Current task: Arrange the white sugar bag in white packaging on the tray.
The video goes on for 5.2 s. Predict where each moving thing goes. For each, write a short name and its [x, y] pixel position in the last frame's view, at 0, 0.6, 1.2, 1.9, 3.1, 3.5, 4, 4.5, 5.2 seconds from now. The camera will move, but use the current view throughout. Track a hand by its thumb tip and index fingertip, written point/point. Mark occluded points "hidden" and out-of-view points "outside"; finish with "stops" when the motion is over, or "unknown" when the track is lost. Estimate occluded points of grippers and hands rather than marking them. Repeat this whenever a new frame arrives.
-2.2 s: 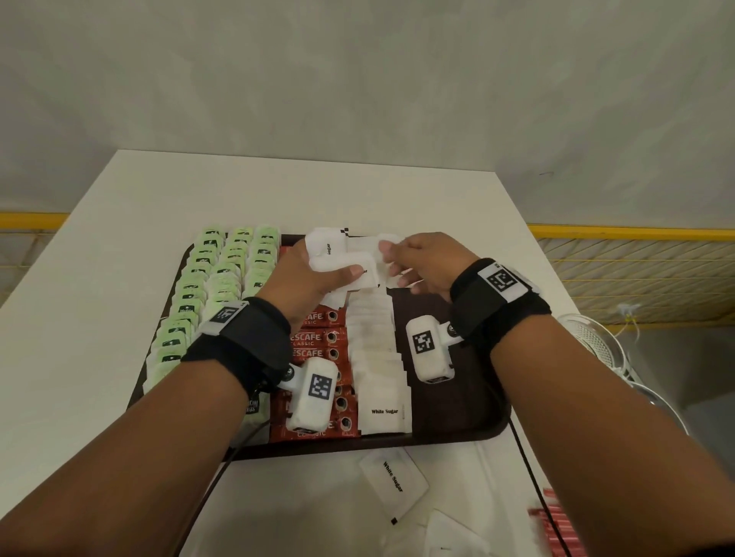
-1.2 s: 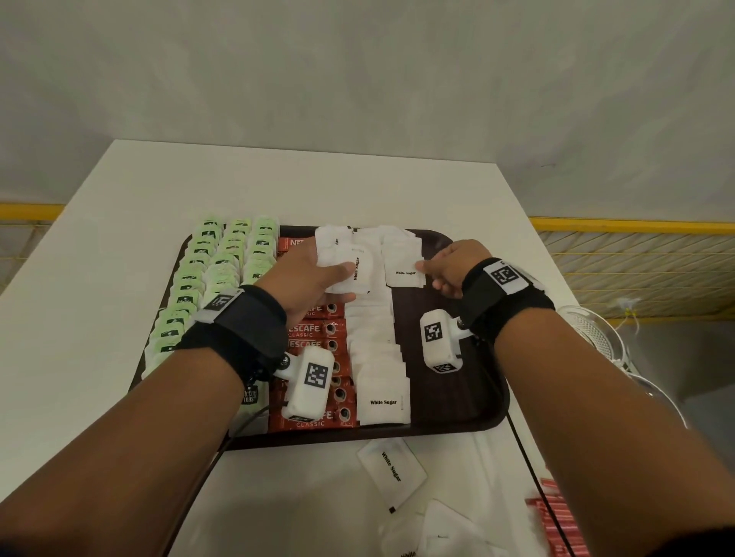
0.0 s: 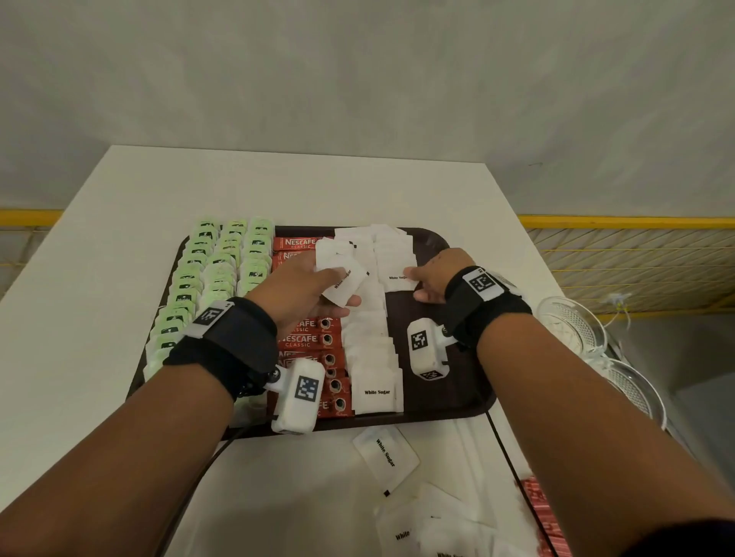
bunch of white sugar packets: [339, 269] [341, 263] [351, 273] [342, 276] [348, 285] [379, 300] [411, 302] [411, 317] [420, 335]
white sugar packet: hidden [406, 265] [403, 282] hidden hidden hidden hidden hidden hidden
left hand: [347, 270]/[351, 260] [344, 264]/[349, 260] [360, 277]/[360, 266] [343, 273]/[353, 273] [342, 285]/[356, 283] [376, 300]/[381, 297] [371, 289]/[369, 286] [370, 369]/[371, 372] outside/[409, 506]
right hand: [405, 270]/[418, 272] [416, 272]/[421, 271] [404, 252]/[416, 269] [421, 295]/[424, 288] [415, 300]/[427, 302] [388, 292]/[392, 291] [422, 301]/[430, 298] [429, 318]/[445, 322] outside/[459, 507]

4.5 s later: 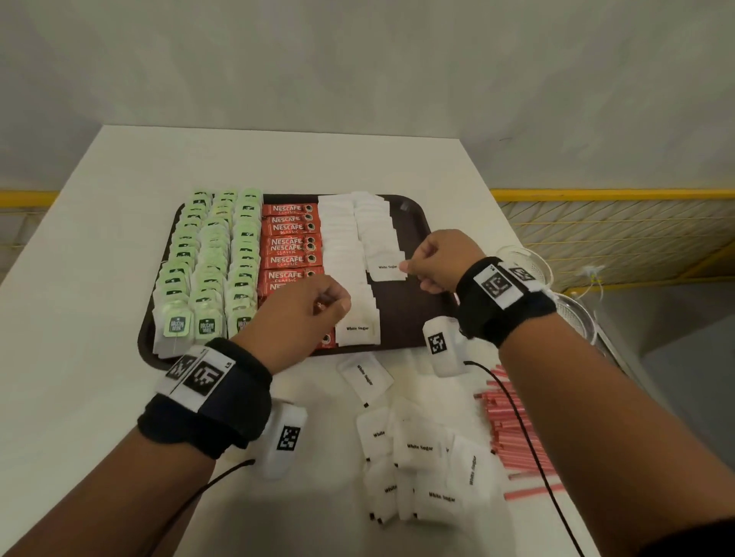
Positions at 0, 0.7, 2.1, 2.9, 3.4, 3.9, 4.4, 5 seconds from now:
bunch of white sugar packets: [402, 442] [397, 440] [409, 425] [399, 419] [401, 409] [385, 375] [356, 304] [323, 260]
left hand: [348, 298]/[349, 302] [407, 510]/[384, 410] [411, 443]/[369, 455] [402, 485]/[376, 436] [400, 485]/[375, 442] [369, 371]/[378, 351] [367, 322]/[351, 280] [327, 269]/[312, 240]
right hand: [401, 264]/[416, 268] [416, 470]/[427, 414] [441, 439]/[447, 425] [434, 428]/[436, 409] [428, 425]/[435, 425] [406, 409]/[404, 396] [365, 322]/[381, 302] [399, 271]/[402, 263]

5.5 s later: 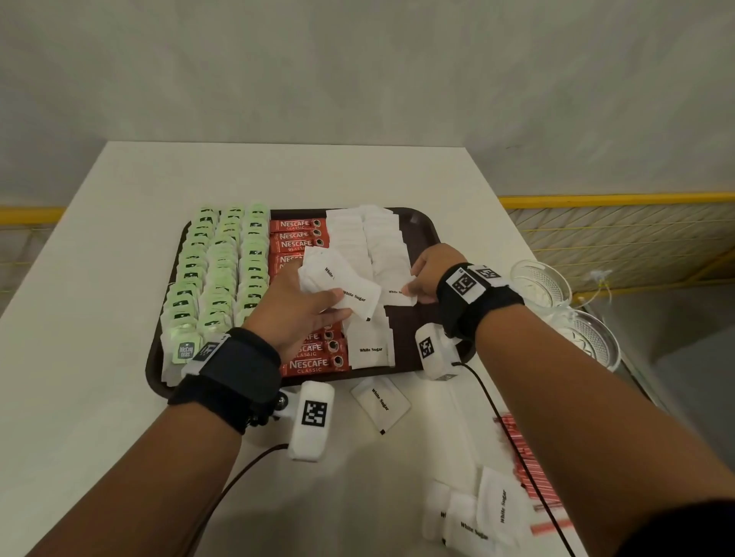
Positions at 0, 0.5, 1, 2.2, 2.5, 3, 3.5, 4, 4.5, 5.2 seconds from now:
bunch of white sugar packets: [336, 281] [341, 272] [328, 279] [333, 291] [337, 295] [357, 294] [361, 290] [343, 289] [363, 307] [363, 297]
white sugar packet: hidden [376, 280] [401, 297] hidden hidden hidden hidden hidden hidden hidden
left hand: [343, 292]/[327, 260] [344, 267]/[340, 255] [329, 277]/[322, 262] [336, 288]/[335, 275] [339, 294]/[340, 275] [367, 292]/[358, 268] [377, 302]/[367, 271] [352, 294]/[349, 278] [372, 314]/[367, 293] [353, 300]/[360, 296]
right hand: [402, 290]/[410, 281] [390, 285]/[393, 273] [413, 297]/[418, 287] [413, 304]/[415, 295] [405, 306]/[425, 288] [369, 302]/[380, 291] [388, 297]/[395, 288] [424, 317]/[428, 312] [395, 293]/[389, 295] [424, 324]/[433, 319]

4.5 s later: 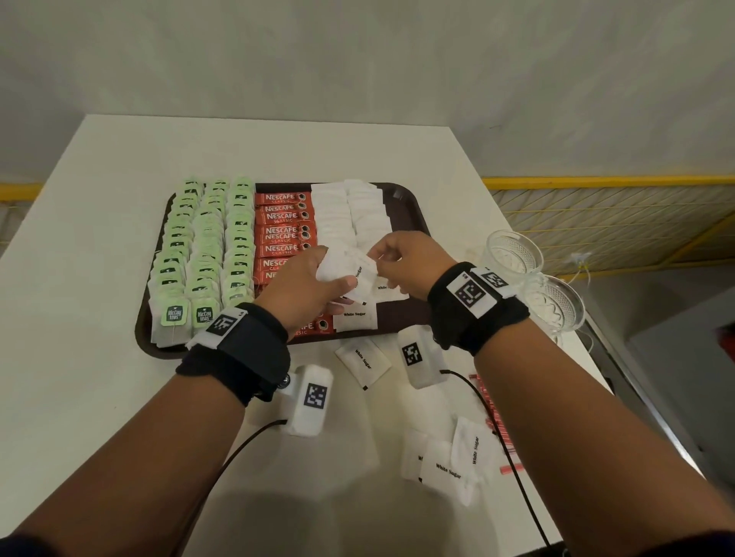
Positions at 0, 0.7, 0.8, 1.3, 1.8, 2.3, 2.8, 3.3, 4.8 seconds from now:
bunch of white sugar packets: [346, 271] [346, 262] [343, 263] [373, 285] [395, 301] [397, 304] [397, 304] [397, 304] hidden
small bunch of white sugar packets: [448, 459] [448, 459] [448, 459] [448, 459] [448, 459] [448, 459] [442, 464] [455, 479] [376, 329]
white sugar packet: [363, 361] [363, 361] [363, 361] [363, 361] [363, 361] [366, 374] [368, 387] [372, 381] hidden
left hand: [354, 277]/[350, 259] [336, 265]/[343, 262] [336, 265]/[339, 258] [364, 281]/[366, 280] [359, 297]/[363, 303] [379, 357]/[368, 351] [373, 382]/[357, 354] [372, 399]/[365, 354] [371, 317]/[365, 300]
right hand: [377, 258]/[372, 261] [406, 290]/[414, 285] [400, 293]/[411, 291] [383, 277]/[393, 279] [399, 301]/[417, 306] [469, 414]/[474, 395] [469, 469]/[468, 412] [460, 486]/[460, 444] [385, 329]/[388, 328]

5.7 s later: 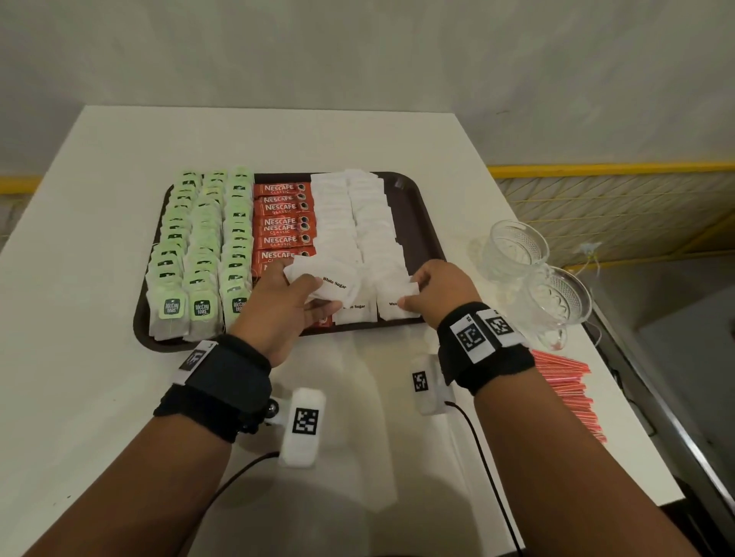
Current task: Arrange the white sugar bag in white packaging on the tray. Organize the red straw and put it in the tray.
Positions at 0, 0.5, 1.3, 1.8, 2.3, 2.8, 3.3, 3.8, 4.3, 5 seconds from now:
small bunch of white sugar packets: [325, 279] [318, 280] [340, 285] [355, 293] [359, 306] [360, 309] stops
bundle of red straws: [580, 411] [580, 411] [580, 411] [580, 411] [580, 411] [580, 411] [570, 430] [556, 421] [550, 420] [548, 427]
left hand: [321, 278]/[313, 260] [326, 279]/[314, 260] [337, 279]/[330, 266] [351, 287]/[349, 287] [349, 310]/[351, 292] [443, 309]/[440, 311] [565, 444]/[552, 394] [542, 425]/[541, 395] [542, 438]/[534, 405] [532, 424]/[521, 406]
right hand: [402, 298]/[415, 282] [378, 286]/[387, 280] [356, 284]/[363, 280] [412, 286]/[409, 284] [404, 300]/[401, 293] [479, 326]/[485, 321] [582, 468]/[570, 401] [563, 439]/[559, 399] [560, 431]/[555, 404] [557, 439]/[555, 418]

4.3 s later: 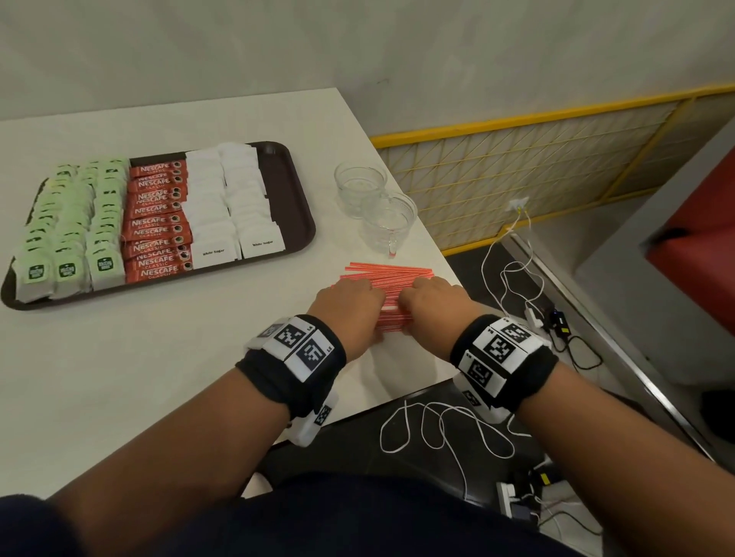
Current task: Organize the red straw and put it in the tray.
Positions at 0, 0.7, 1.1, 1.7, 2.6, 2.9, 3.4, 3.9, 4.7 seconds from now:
bundle of red straws: [392, 314] [389, 324] [387, 329] [373, 326] outside outside outside outside outside
left hand: [382, 327]/[379, 305] [372, 318]/[372, 309] [370, 323]/[372, 316] [365, 329]/[366, 320] [157, 202]/[190, 208] [71, 153]/[93, 213] [161, 235]/[114, 257] [38, 152]/[71, 191] [191, 210]/[166, 230]
right hand: [402, 322]/[402, 303] [397, 328]/[401, 314] [391, 330]/[394, 316] [388, 325]/[382, 312] [155, 291]/[164, 283] [114, 283]/[141, 273] [30, 146]/[38, 189] [173, 164]/[123, 233] [80, 101]/[76, 155]

